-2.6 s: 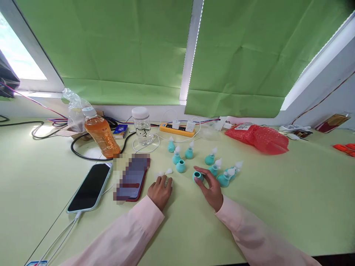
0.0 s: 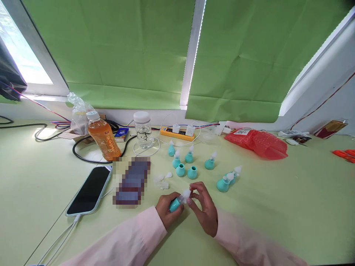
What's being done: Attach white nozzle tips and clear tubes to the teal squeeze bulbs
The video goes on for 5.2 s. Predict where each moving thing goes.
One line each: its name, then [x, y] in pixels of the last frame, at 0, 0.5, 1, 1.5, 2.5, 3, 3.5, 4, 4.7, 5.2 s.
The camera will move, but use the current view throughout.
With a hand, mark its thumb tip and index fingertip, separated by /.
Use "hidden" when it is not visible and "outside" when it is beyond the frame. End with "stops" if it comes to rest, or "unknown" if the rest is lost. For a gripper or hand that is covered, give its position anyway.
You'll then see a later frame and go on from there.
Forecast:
teal squeeze bulb: [175, 205] [174, 206] [173, 205] [175, 211] [175, 208] [177, 210] [182, 211] [178, 203] [178, 186] [182, 184]
white nozzle tip: [187, 194] [186, 195] [188, 195] [195, 190] [168, 181] stops
clear plastic connector tube: [181, 199] [181, 200] [182, 200] [185, 205] [184, 201] [189, 204] [191, 210] [195, 198] [192, 195] [188, 192]
left hand: [184, 206]/[185, 204] [186, 203]/[184, 206] [186, 204]/[185, 206] [186, 210]/[185, 209] [184, 208]/[186, 205] [187, 212]/[186, 209] [190, 217]/[188, 212] [185, 206]/[185, 197] [172, 193]/[179, 181] [183, 202]/[185, 194]
right hand: [190, 200]/[190, 189] [188, 189]/[186, 196] [189, 188]/[188, 194] [197, 194]/[195, 189] [182, 204]/[180, 200] [182, 204]/[188, 209] [186, 199]/[195, 212] [193, 186]/[197, 197] [192, 185]/[194, 198] [191, 184]/[186, 199]

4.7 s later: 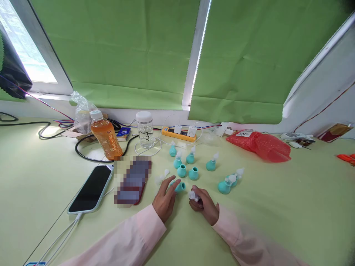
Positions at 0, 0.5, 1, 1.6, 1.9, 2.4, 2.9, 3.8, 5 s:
clear plastic connector tube: [194, 196] [190, 193] [186, 196] [185, 194] [185, 193] [184, 193] [186, 197] stops
left hand: [173, 193]/[181, 182] [184, 202]/[186, 195] [183, 199]/[185, 195] [184, 200]/[184, 196] [181, 196]/[184, 195] [180, 198]/[184, 198] [183, 203]/[186, 203] [181, 199]/[182, 200] [183, 203]/[186, 203]
right hand: [193, 186]/[196, 199] [193, 185]/[187, 200] [189, 192]/[185, 205] [185, 194]/[182, 200] [186, 193]/[185, 201] [186, 194]/[185, 203] [186, 194]/[186, 204] [183, 198]/[186, 209] [187, 193]/[185, 206]

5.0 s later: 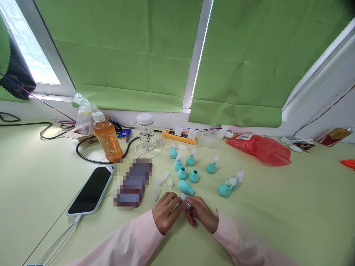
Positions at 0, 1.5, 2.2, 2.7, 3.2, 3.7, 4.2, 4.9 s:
left hand: [183, 206]/[187, 206] [182, 207]/[182, 213] [183, 208]/[184, 209] [181, 205]/[183, 209] [185, 209]/[187, 201] [185, 205]/[188, 208] [182, 205]/[187, 204] [180, 200]/[183, 204]

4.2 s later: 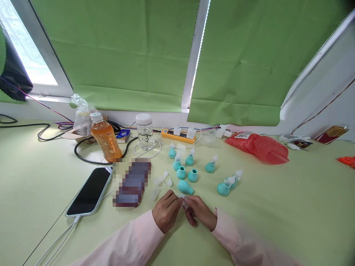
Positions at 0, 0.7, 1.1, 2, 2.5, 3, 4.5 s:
clear plastic connector tube: [184, 200] [183, 201] [184, 199] [182, 199] [173, 186] [176, 188] [176, 188]
thin clear tube: hidden [180, 199] [173, 187] [171, 181] hidden hidden hidden
left hand: [181, 205]/[186, 203] [179, 199]/[182, 203] [175, 190]/[177, 194] [172, 194]/[179, 188] [172, 192]/[172, 189] [172, 190]/[173, 190] [174, 201]/[181, 193]
right hand: [184, 196]/[186, 209] [184, 197]/[185, 210] [185, 196]/[186, 208] [182, 203]/[180, 197] [188, 199]/[184, 189] [189, 197]/[183, 196] [212, 181]/[214, 170]

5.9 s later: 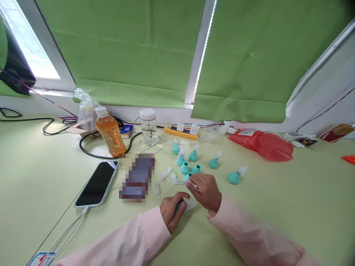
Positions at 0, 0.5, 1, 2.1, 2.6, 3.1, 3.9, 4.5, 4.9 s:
teal squeeze bulb: [179, 206] [173, 198] [184, 203] [191, 206] [195, 205] [197, 200] [191, 215] [212, 175] [210, 172]
white nozzle tip: [192, 204] [184, 189] [186, 185] hidden hidden hidden hidden hidden hidden
clear plastic connector tube: [187, 205] [181, 192] [185, 191] [185, 189] [186, 189] [187, 188] [179, 210] [181, 195] hidden
left hand: [186, 203]/[190, 201] [179, 191]/[180, 191] [181, 194]/[183, 192] [181, 192]/[184, 193] [182, 188]/[181, 192] [175, 187]/[173, 192] [188, 197]/[175, 211] [180, 199]/[180, 194] [171, 190]/[177, 184]
right hand: [187, 179]/[189, 188] [180, 173]/[177, 171] [185, 197]/[180, 190] [186, 195]/[184, 198] [189, 193]/[185, 195] [189, 195]/[189, 199] [183, 218]/[183, 210] [208, 175]/[210, 172] [210, 170]/[210, 164]

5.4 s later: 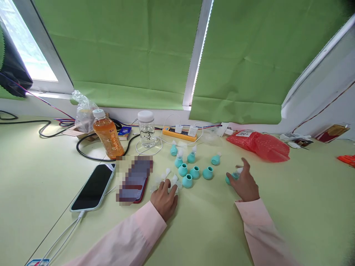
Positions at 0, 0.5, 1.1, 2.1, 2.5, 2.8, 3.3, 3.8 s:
teal squeeze bulb: [231, 179] [199, 206] [198, 215] [190, 213] [189, 213] [191, 213] [194, 214] [196, 212]
white nozzle tip: [240, 170] [187, 193] [176, 191] hidden hidden hidden hidden hidden
left hand: [174, 195]/[176, 188] [182, 202]/[178, 200] [177, 185]/[175, 201] [180, 196]/[186, 192] [182, 198]/[185, 199] [181, 196]/[183, 199] [181, 195]/[182, 200] [181, 192]/[180, 194]
right hand: [230, 170]/[244, 158] [191, 202]/[186, 185] [186, 213]/[187, 204] [187, 205]/[180, 200] [185, 206]/[179, 195] [185, 207]/[180, 194] [187, 204]/[181, 196] [190, 204]/[184, 196]

